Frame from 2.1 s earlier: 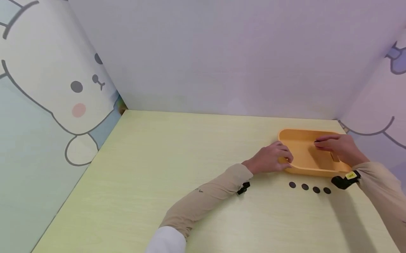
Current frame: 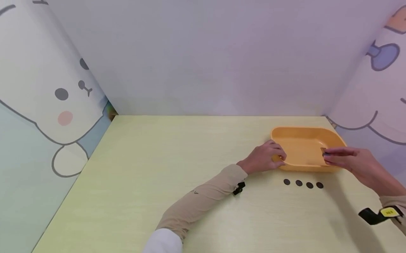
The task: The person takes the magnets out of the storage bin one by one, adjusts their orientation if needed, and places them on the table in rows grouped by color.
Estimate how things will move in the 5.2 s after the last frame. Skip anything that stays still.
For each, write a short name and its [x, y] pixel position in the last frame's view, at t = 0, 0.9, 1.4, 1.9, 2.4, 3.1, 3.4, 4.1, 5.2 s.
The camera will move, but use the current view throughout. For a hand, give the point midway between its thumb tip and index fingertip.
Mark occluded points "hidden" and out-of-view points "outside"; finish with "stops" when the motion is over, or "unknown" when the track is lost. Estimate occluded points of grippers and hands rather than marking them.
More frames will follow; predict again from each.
round black magnet: [325, 154] [332, 164] [333, 168] [335, 173] [335, 176] [334, 179] [333, 181] [330, 183] [331, 184]
right hand: [330, 157] [342, 165] [343, 170] [346, 175] [346, 178] [343, 180] [341, 182] [335, 184] [335, 180]

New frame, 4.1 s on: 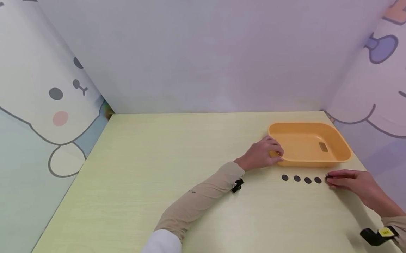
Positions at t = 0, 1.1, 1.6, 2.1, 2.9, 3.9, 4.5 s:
rectangular silver magnet: [323, 147] [323, 147] [323, 147] [323, 147] [323, 147] [321, 145] [315, 146]
right hand: [332, 180] [333, 176] [343, 165] [339, 154] [331, 146] [326, 150] [318, 149]

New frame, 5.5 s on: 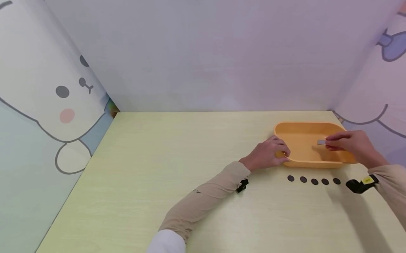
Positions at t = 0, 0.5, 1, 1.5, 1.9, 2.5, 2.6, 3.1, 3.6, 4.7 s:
rectangular silver magnet: [322, 143] [327, 145] [330, 153] [325, 161] [319, 168] [312, 180] [311, 182] [307, 187] [303, 193] [299, 198]
right hand: [330, 141] [334, 144] [340, 153] [335, 161] [329, 168] [324, 181] [323, 182] [318, 188] [313, 193] [309, 198]

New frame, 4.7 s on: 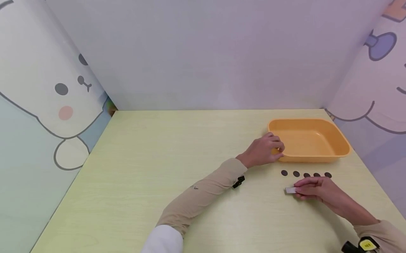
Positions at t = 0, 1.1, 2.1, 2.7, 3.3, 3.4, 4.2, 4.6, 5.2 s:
right hand: [301, 190] [297, 192] [294, 194] [298, 191] [308, 169] [308, 166] [306, 148] [303, 143] [297, 138]

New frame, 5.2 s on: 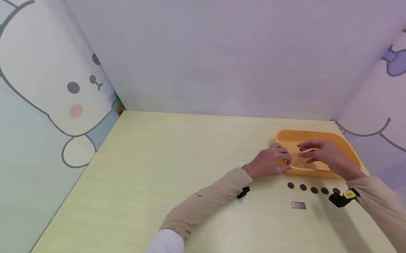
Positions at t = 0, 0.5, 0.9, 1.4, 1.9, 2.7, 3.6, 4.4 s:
rectangular silver magnet: hidden hidden hidden hidden hidden [297, 158] [307, 157] [323, 162]
right hand: [306, 150] [295, 149] [290, 150] [285, 152] [289, 152] [299, 158] [316, 156] [335, 162]

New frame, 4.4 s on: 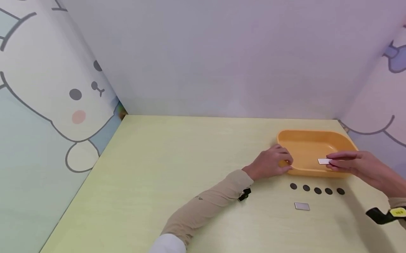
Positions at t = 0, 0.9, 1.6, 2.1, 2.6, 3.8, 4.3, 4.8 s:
rectangular silver magnet: [324, 162] [330, 174] [332, 184] [333, 188] [333, 194] [332, 199] [332, 202] [333, 204]
right hand: [336, 161] [343, 176] [346, 185] [348, 189] [347, 196] [347, 201] stops

